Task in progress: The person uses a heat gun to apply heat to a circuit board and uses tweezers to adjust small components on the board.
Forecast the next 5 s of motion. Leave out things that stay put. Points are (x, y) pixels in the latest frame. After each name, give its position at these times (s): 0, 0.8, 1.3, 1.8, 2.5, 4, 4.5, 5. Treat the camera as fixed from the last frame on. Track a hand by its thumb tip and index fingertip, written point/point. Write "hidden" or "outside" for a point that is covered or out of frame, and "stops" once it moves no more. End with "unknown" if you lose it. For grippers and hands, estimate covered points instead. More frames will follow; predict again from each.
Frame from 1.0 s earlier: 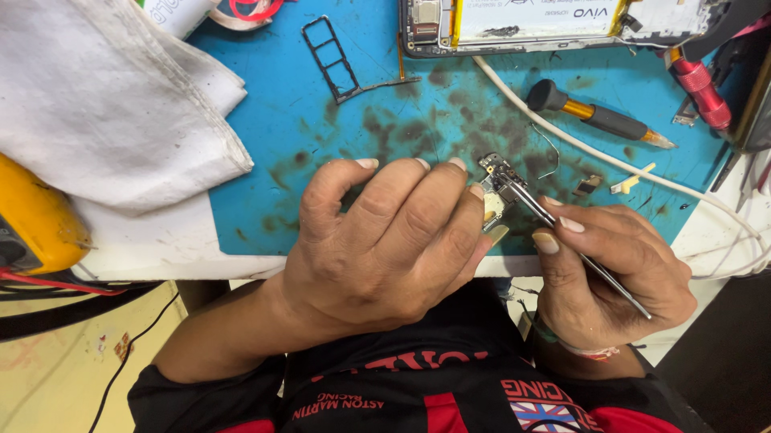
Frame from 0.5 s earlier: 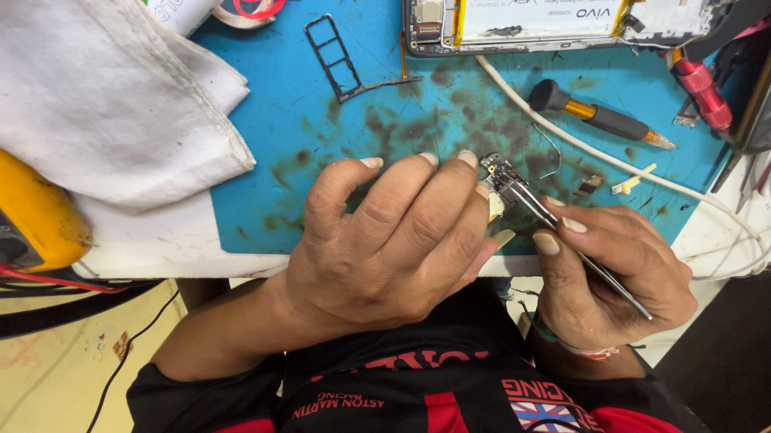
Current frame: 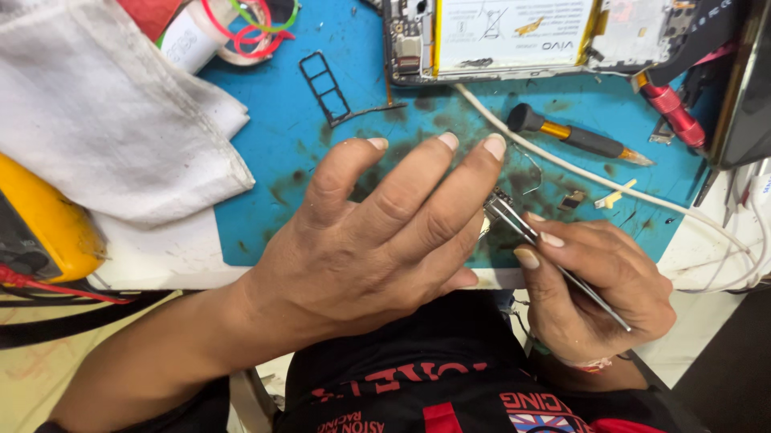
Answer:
metal tweezers: (559, 263) (555, 263) (559, 264) (568, 263) (564, 266) (565, 258) (589, 265) (624, 282)
small phone circuit board: (488, 218) (486, 217) (488, 218) (490, 218) (487, 222) (482, 215) (475, 220) (470, 217)
left hand: (458, 247)/(448, 198) (488, 267)/(456, 188) (482, 264)/(460, 180) (479, 262)/(452, 202) (464, 259)/(438, 216) (473, 264)/(439, 215) (472, 252)/(431, 205) (391, 331)/(341, 308)
right hand: (526, 239)/(545, 235) (521, 244)/(545, 230) (525, 243)/(548, 230) (534, 241)/(555, 232) (525, 240)/(544, 230) (538, 240)/(561, 233) (557, 243)/(588, 230) (601, 262)/(628, 244)

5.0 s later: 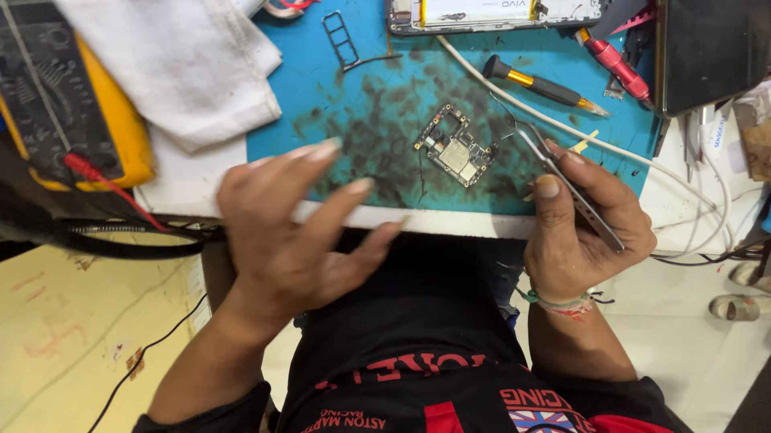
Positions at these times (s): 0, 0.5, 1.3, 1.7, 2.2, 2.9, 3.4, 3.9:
metal tweezers: (571, 190) (544, 200) (533, 184) (537, 187) (537, 182) (522, 224) (254, 228) hidden
black and yellow heat gun: hidden outside outside outside outside outside (308, 186) (211, 180)
left hand: (385, 224)/(346, 184) outside (3, 193)/outside outside outside outside (294, 351)/(249, 345) (76, 284)/(62, 212)
right hand: (552, 174)/(570, 158) (526, 184)/(532, 174) (523, 186)/(521, 166) (524, 186)/(528, 169) (522, 179)/(525, 163) (499, 234)/(495, 226) (290, 256)/(238, 270) (351, 247)/(346, 213)

